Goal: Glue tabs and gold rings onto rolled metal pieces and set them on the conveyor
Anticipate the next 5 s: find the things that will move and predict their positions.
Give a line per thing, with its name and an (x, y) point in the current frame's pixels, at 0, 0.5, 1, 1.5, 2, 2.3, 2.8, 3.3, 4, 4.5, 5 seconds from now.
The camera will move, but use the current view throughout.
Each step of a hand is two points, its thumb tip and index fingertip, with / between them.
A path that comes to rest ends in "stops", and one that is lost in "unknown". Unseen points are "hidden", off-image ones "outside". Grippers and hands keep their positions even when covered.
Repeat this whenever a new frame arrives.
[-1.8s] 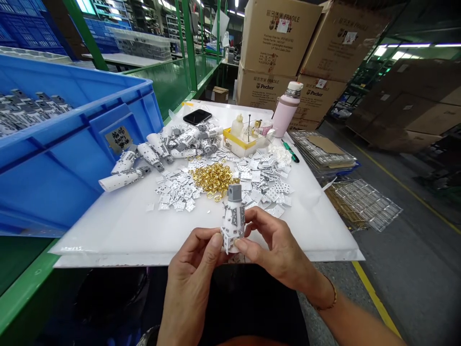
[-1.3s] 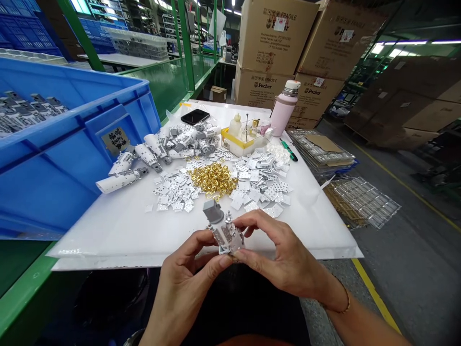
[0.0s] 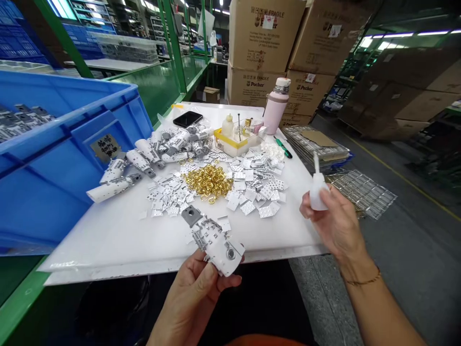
white and grey rolled piece: (214, 241) (229, 241) (232, 240) (232, 240) (234, 241) (234, 240) (233, 240) (232, 240) (218, 239) (180, 242) (173, 250)
white plastic glue bottle: (318, 190) (324, 224) (321, 228) (318, 231) (320, 233) (321, 234) (329, 242) (329, 243) (322, 181) (304, 192) (301, 190)
left hand: (215, 255)/(227, 241) (226, 253)/(240, 241) (227, 253)/(243, 243) (229, 254)/(244, 243) (230, 255)/(245, 246) (230, 255)/(245, 245) (230, 255)/(244, 244) (230, 255)/(244, 244) (216, 254)/(229, 241) (186, 252)/(196, 239) (176, 264)/(189, 249)
right hand: (316, 190)/(314, 198) (332, 218)/(310, 219) unknown

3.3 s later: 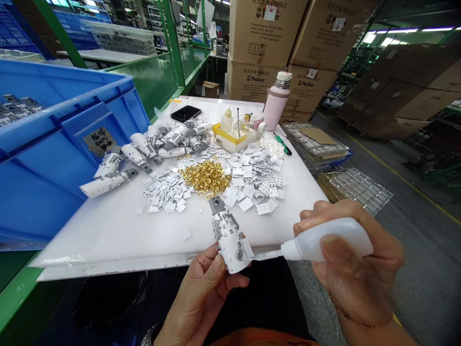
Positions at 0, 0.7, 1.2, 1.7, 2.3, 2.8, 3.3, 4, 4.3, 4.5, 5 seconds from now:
white and grey rolled piece: (229, 236) (215, 235) (176, 239) (168, 246) (191, 232) (201, 229) (203, 230) (207, 232) (209, 232) (211, 233) (213, 233)
white plastic glue bottle: (329, 241) (322, 177) (303, 189) stops
small gold ring: hidden hidden hidden hidden (228, 223) (235, 227) (242, 228) (243, 229) (242, 229) (241, 232) (240, 235)
left hand: (227, 252)/(242, 241) (212, 251)/(226, 238) (182, 249)/(193, 236) (171, 260)/(185, 245) (194, 247)/(207, 231) (201, 241)/(218, 228) (202, 242)/(218, 230) (206, 244)/(222, 233) (209, 244)/(224, 232) (212, 244)/(225, 230) (213, 249)/(224, 235)
right hand: (323, 237)/(309, 232) (326, 182)/(318, 190) (302, 190)/(311, 182) (206, 196)/(209, 202) (231, 231)/(227, 219) (239, 234)/(232, 222) (244, 227)/(239, 220) (245, 219)/(245, 224) (244, 225)/(243, 226) (243, 229)/(240, 227) (245, 237)/(238, 232)

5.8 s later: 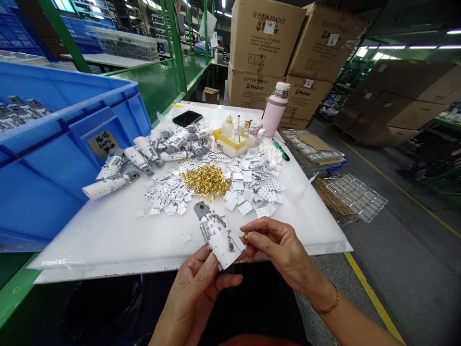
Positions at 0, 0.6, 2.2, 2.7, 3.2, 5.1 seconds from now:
white and grey rolled piece: (218, 236) (217, 236) (214, 234) (204, 235) hidden (81, 267)
small gold ring: (245, 238) (245, 240) (237, 238) (221, 242) hidden (104, 287)
left hand: (221, 249)/(234, 234) (216, 248)/(230, 234) (224, 253)/(221, 237) (205, 248)/(205, 229) unknown
right hand: (249, 237)/(242, 234) (248, 250)/(240, 238) (241, 248)/(235, 238) (245, 200)/(241, 193) (236, 119)/(239, 123) (242, 113)/(241, 116)

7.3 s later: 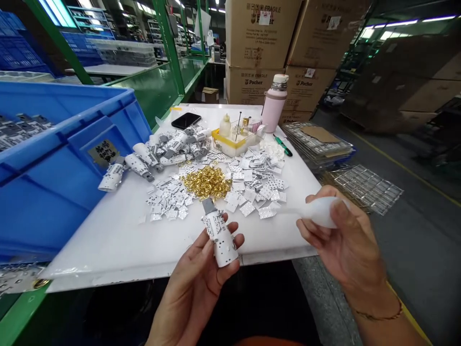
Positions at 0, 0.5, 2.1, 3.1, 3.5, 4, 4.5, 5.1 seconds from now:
white and grey rolled piece: (219, 235) (225, 240) (229, 242) (228, 242) (182, 244) (183, 242) (187, 247) (209, 247)
white plastic glue bottle: (321, 212) (316, 235) (326, 252) (319, 234) (305, 190) (298, 198) stops
left hand: (216, 241)/(222, 221) (220, 239)/(224, 220) (222, 242)/(226, 222) (221, 241)/(225, 223) (182, 244)/(182, 227) (185, 242)/(187, 224) (186, 245)/(190, 225) (207, 242)/(206, 219)
right hand: (331, 200)/(320, 215) (321, 227)/(302, 223) (335, 245)/(313, 241) (332, 221)/(309, 224) (299, 196)/(312, 199) (295, 196)/(294, 194) (230, 190)/(229, 194) (244, 225)/(242, 224)

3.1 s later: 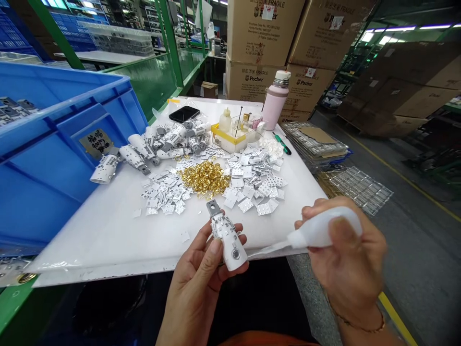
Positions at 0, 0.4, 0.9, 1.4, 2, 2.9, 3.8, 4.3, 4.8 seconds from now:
white and grey rolled piece: (227, 237) (180, 239) (184, 236) (189, 240) (210, 242) (211, 246) (220, 254) (219, 250) (214, 239)
white plastic glue bottle: (326, 229) (304, 188) (306, 192) stops
small gold ring: hidden hidden hidden hidden (240, 219) (242, 233) (240, 236) (247, 242) (236, 257)
left hand: (220, 237)/(223, 218) (179, 239)/(179, 222) (182, 237)/(183, 219) (183, 239)/(188, 220) (205, 237)/(204, 214) (206, 241)/(207, 218) (214, 248)/(218, 223) (211, 246)/(214, 225) (219, 247)/(206, 226)
right hand: (334, 217)/(311, 220) (297, 193)/(310, 197) (295, 193)/(295, 191) (229, 185)/(228, 189) (244, 220)/(241, 220) (244, 245)/(247, 240) (244, 245)/(234, 234) (245, 254)/(247, 243) (238, 264)/(242, 264)

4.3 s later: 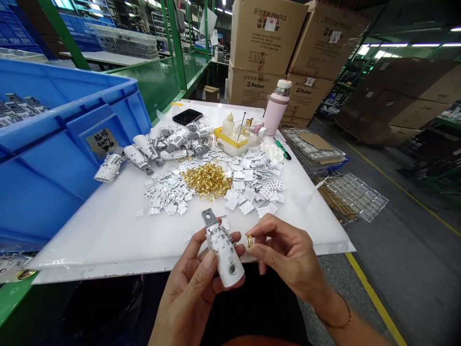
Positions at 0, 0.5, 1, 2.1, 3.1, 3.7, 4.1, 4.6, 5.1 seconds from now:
white and grey rolled piece: (223, 249) (218, 239) (213, 240) hidden (205, 233) (199, 234) (195, 235) (208, 239) (220, 243)
white plastic glue bottle: (308, 195) (308, 195) (308, 195) (308, 195) (308, 195) (309, 195) (310, 195) (310, 195) (316, 214)
small gold ring: (251, 242) (240, 256) (238, 254) hidden (217, 250) (216, 254) (215, 257) (214, 260) (214, 268)
thin black metal tool: (241, 126) (241, 126) (241, 126) (239, 127) (227, 223) (244, 108) (242, 126) stops
left hand: (215, 245)/(218, 225) (224, 246)/(210, 226) (222, 249)/(204, 234) unknown
right hand: (249, 253)/(251, 242) (241, 263)/(245, 263) (237, 263)/(242, 262) (240, 115)/(241, 118) (237, 210)/(236, 211) (251, 93)/(248, 98) (282, 131)/(281, 119) (301, 199)/(306, 202) (321, 211)/(308, 212)

